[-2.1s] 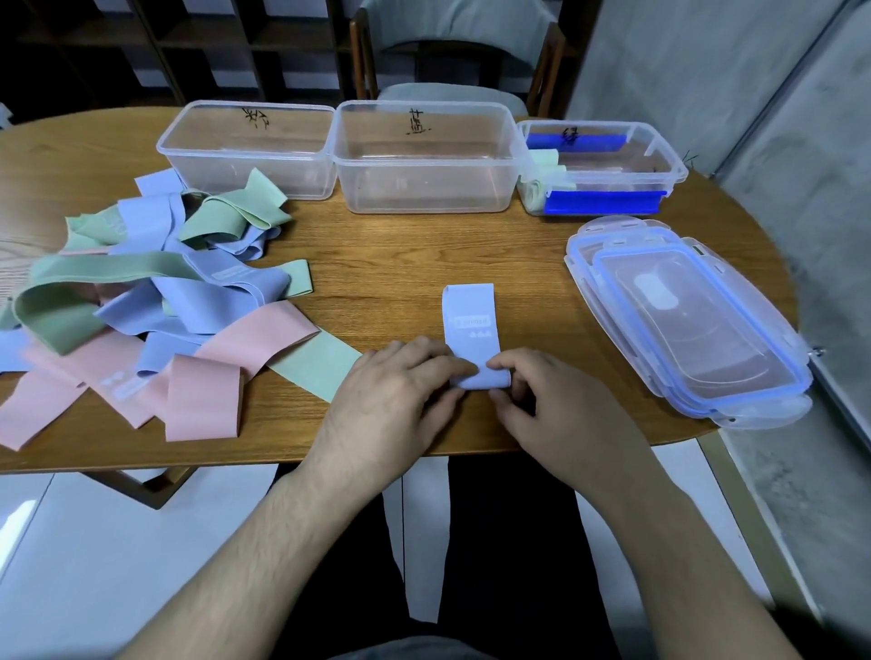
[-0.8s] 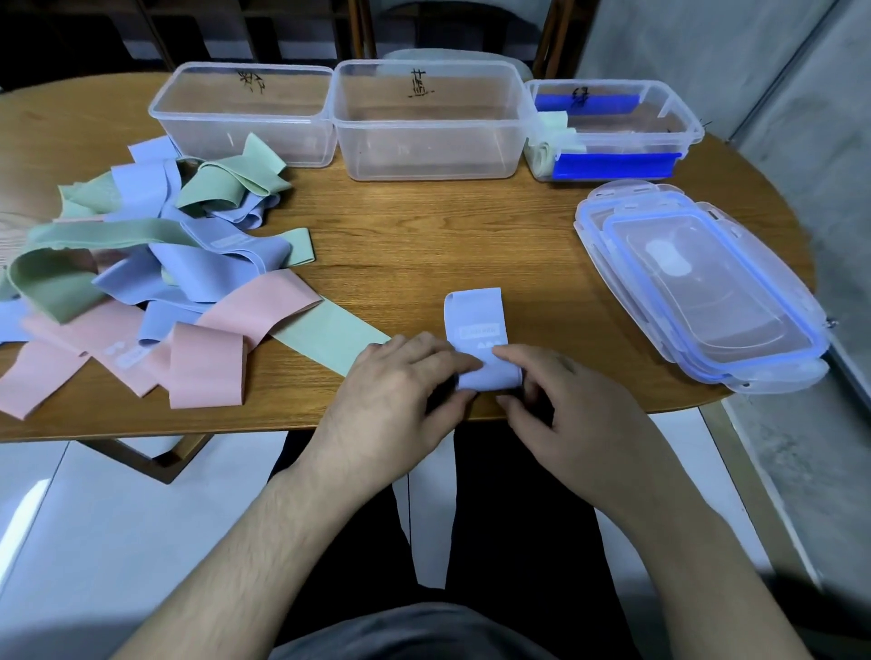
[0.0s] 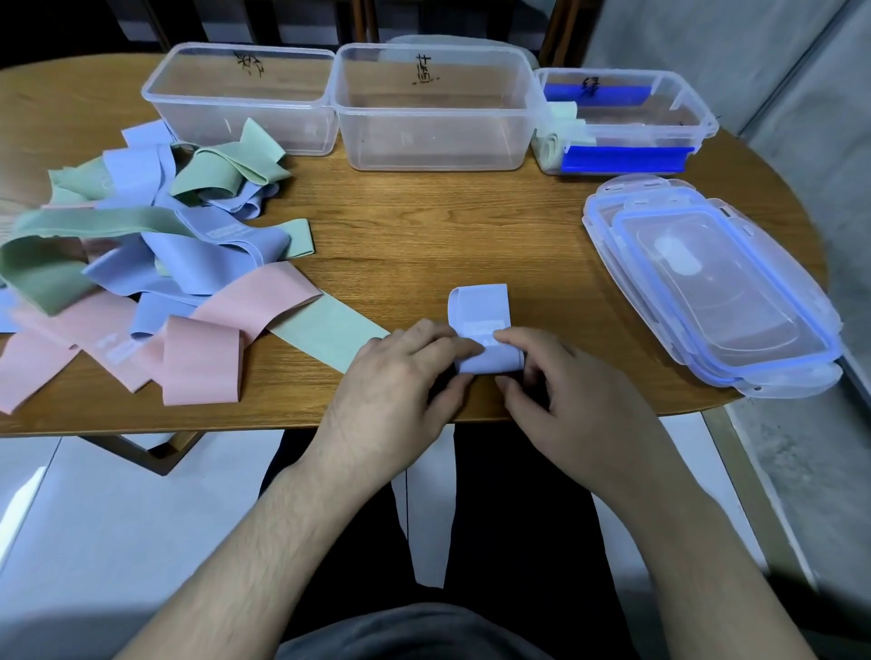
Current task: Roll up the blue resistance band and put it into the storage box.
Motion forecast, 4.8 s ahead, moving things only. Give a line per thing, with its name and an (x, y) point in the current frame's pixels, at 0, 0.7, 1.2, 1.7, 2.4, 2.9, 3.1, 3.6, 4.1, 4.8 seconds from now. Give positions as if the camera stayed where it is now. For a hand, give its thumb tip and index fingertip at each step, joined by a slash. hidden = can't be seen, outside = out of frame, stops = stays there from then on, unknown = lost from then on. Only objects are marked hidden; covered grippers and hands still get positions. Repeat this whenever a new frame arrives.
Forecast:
blue resistance band: (483, 335) (483, 327) (484, 322) (486, 315) (494, 356) (490, 347) (493, 335) (462, 338) (448, 330) (364, 191)
left hand: (467, 372)/(474, 345) (463, 358)/(474, 332) (463, 355)/(474, 323) (467, 336)/(476, 302) (474, 367)/(477, 335) (481, 364)/(466, 329) (482, 352)/(491, 319) (479, 330)/(486, 308) (470, 334)/(488, 323) (364, 218)/(376, 201)
right hand: (505, 384)/(493, 340) (500, 363)/(491, 324) (497, 349)/(489, 318) (496, 335)/(491, 310) (504, 382)/(496, 351) (506, 362)/(489, 334) (499, 360)/(505, 337) (452, 416)/(487, 259) (434, 386)/(413, 242) (335, 249)/(356, 152)

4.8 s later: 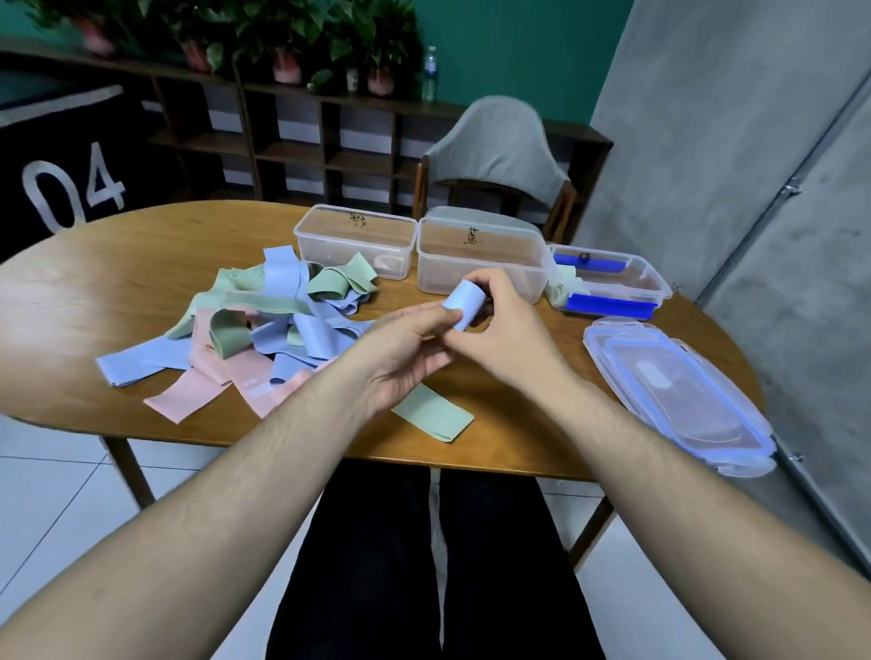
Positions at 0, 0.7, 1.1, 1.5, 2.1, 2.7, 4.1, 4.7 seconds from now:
blue resistance band: (464, 303) (456, 229) (446, 247) (438, 254) stops
blue resistance band: (324, 335) (324, 335) (324, 335) (324, 335) (324, 335) (324, 335) (323, 333) (368, 327)
left hand: (463, 318)/(471, 310) (439, 233)/(435, 221) (427, 254)/(431, 249) (430, 254)/(432, 249) (429, 256)/(433, 250) (427, 260)/(432, 249) (368, 337)/(373, 328) (352, 321)/(356, 312)
right hand: (441, 334)/(461, 283) (465, 242)/(465, 231) (455, 258)/(456, 244) (445, 262)/(446, 259) (435, 258)/(437, 259) (435, 258)/(440, 259) (394, 335)/(386, 323) (382, 321)/(392, 319)

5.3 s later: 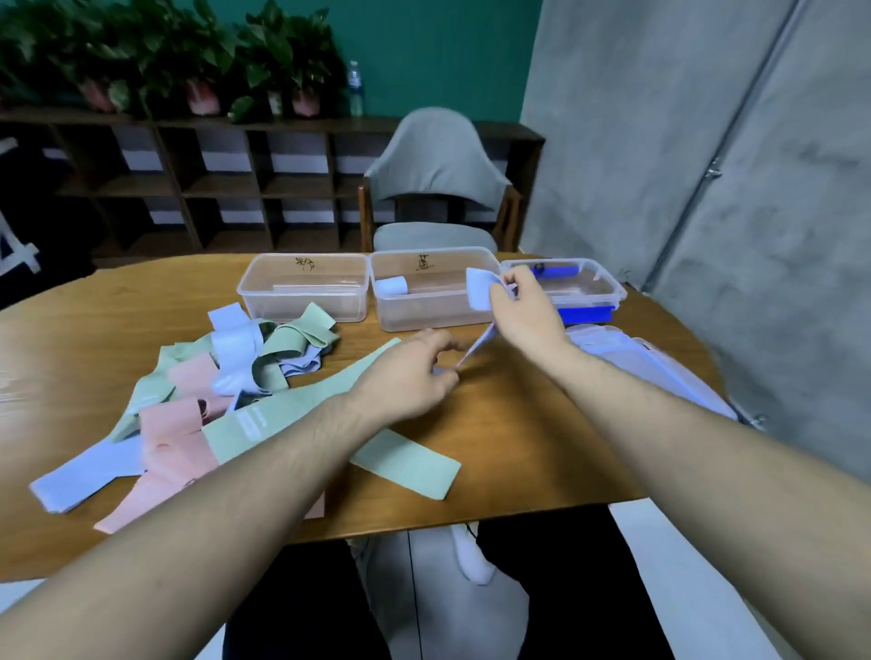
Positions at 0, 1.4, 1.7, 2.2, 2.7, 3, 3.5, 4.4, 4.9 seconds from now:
blue resistance band: (483, 333) (521, 398) (498, 403) (479, 402) (488, 391) (492, 392) (492, 400) stops
left hand: (455, 372)/(461, 349) (492, 335)/(499, 327) (467, 338)/(470, 333) (458, 338)/(457, 327) (506, 436)/(506, 427) (516, 475)/(506, 459) (511, 481)/(509, 471) (507, 472)/(512, 463) (512, 480)/(508, 464)
right hand: (497, 291)/(497, 295) (528, 351)/(520, 356) (503, 348)/(502, 354) (490, 367)/(486, 361) (520, 422)/(508, 410) (538, 471)/(524, 450) (536, 474)/(532, 474) (533, 473)/(525, 470) (529, 482)/(522, 471)

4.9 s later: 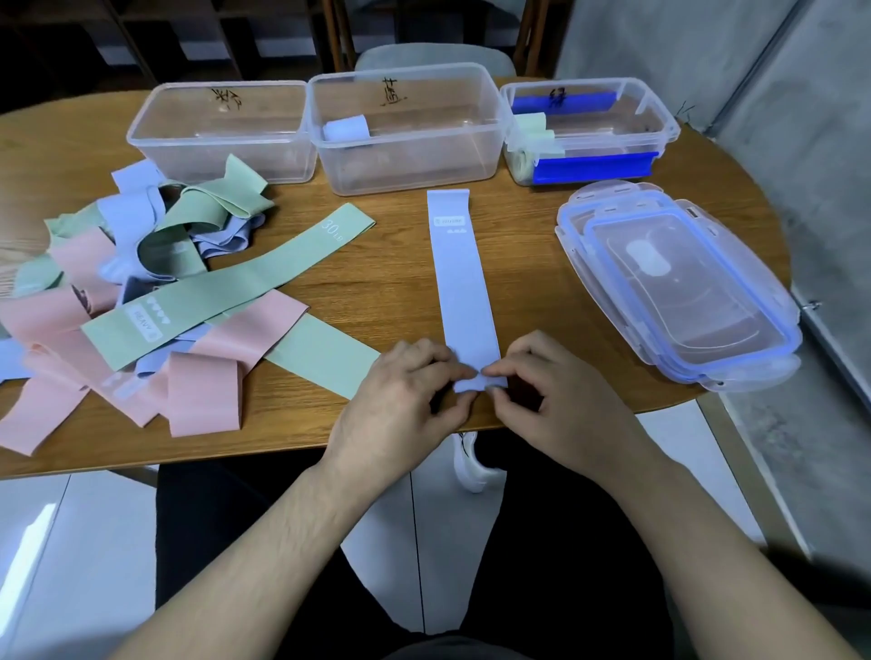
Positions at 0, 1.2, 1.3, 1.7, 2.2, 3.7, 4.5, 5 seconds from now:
blue resistance band: (463, 293) (463, 296) (463, 296) (463, 305) (464, 306) (477, 323) (478, 315) (477, 310)
left hand: (470, 390)/(471, 369) (470, 391)/(466, 363) (467, 384)/(466, 362) (473, 387)/(474, 376) (465, 389)/(466, 378) (468, 406)/(470, 388) (465, 390)/(467, 375) (461, 385)/(466, 362)
right hand: (494, 392)/(487, 379) (499, 389)/(492, 363) (502, 393)/(491, 363) (502, 389)/(494, 379) (499, 388)/(489, 361) (501, 409)/(490, 390) (501, 386)/(491, 381) (497, 391)/(487, 368)

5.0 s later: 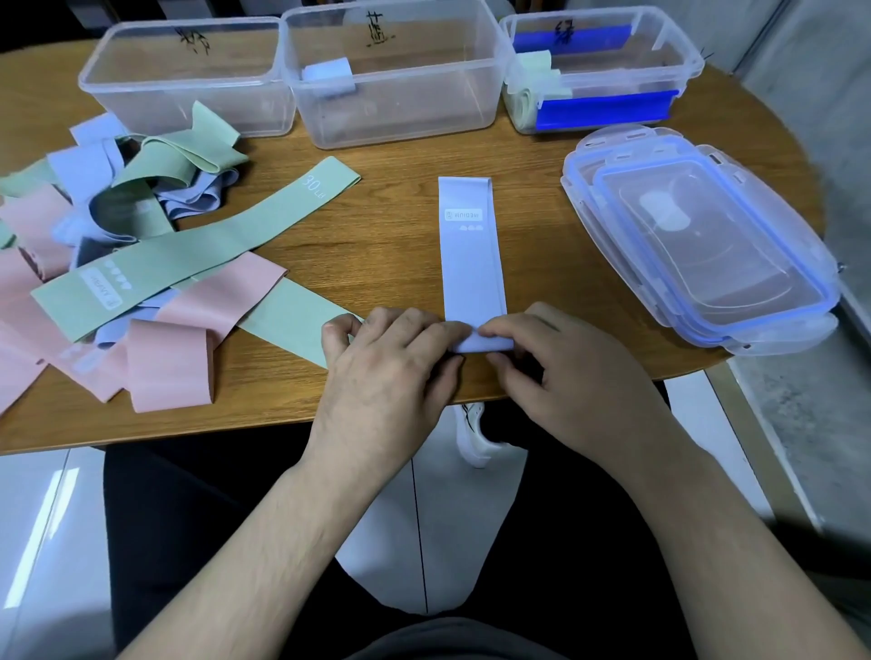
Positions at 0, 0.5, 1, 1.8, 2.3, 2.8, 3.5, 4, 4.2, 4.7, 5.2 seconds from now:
blue resistance band: (472, 268) (473, 263) (473, 274) (472, 278) (471, 274) (471, 268) (471, 262) (476, 286) (476, 302) stops
left hand: (455, 352)/(460, 327) (461, 340)/(465, 320) (466, 344)/(469, 330) (467, 353)/(468, 329) (461, 344)/(467, 322) (457, 340)/(465, 314) (462, 328)/(461, 300) (475, 338)/(465, 323) (474, 358)/(469, 340) (469, 356)/(473, 333) (456, 349)/(467, 329)
right hand: (495, 358)/(483, 333) (483, 349)/(480, 322) (494, 352)/(484, 330) (500, 358)/(487, 335) (500, 351)/(488, 326) (496, 340)/(480, 304) (490, 324)/(480, 293) (491, 345)/(484, 324) (494, 365)/(488, 342) (497, 368)/(485, 342) (494, 355)/(477, 322)

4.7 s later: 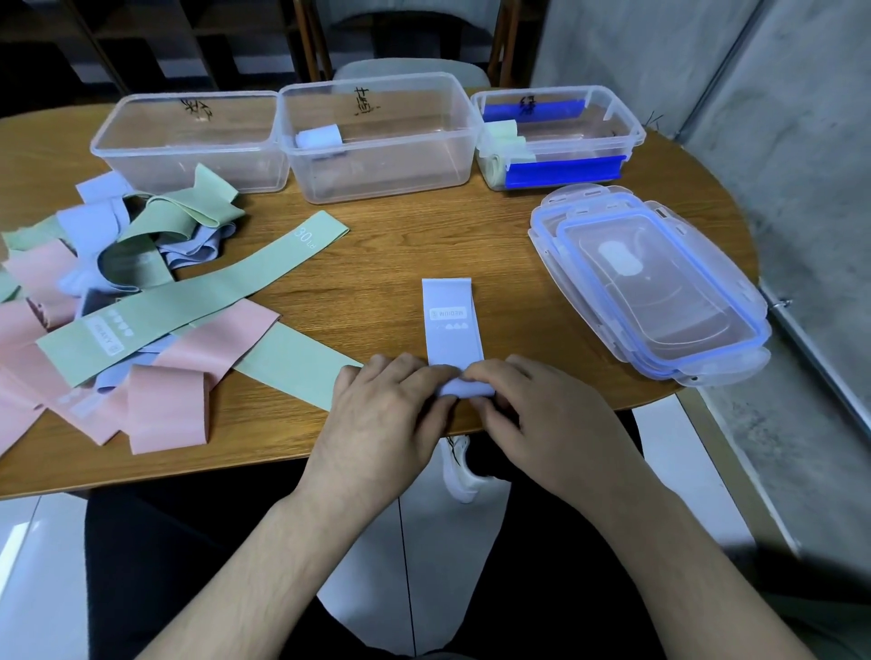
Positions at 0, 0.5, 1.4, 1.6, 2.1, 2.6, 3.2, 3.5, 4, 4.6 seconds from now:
blue resistance band: (453, 342) (454, 337) (452, 328) (452, 326) (453, 320) (453, 318) (468, 372) (468, 368) (468, 361) (471, 350)
left hand: (450, 392)/(454, 371) (437, 387)/(448, 367) (435, 372)/(443, 351) (442, 371)/(445, 344) (440, 353)/(434, 336) (446, 357)/(439, 315) (456, 394)/(450, 376) (454, 391)/(454, 366) (445, 380)/(442, 361) (441, 373)/(447, 347)
right hand: (476, 403)/(464, 379) (472, 391)/(456, 361) (474, 375)/(461, 348) (471, 370)/(462, 345) (468, 358)/(456, 323) (463, 350)/(457, 319) (475, 399)/(468, 374) (475, 406)/(469, 369) (478, 390)/(476, 354) (481, 374)/(479, 340)

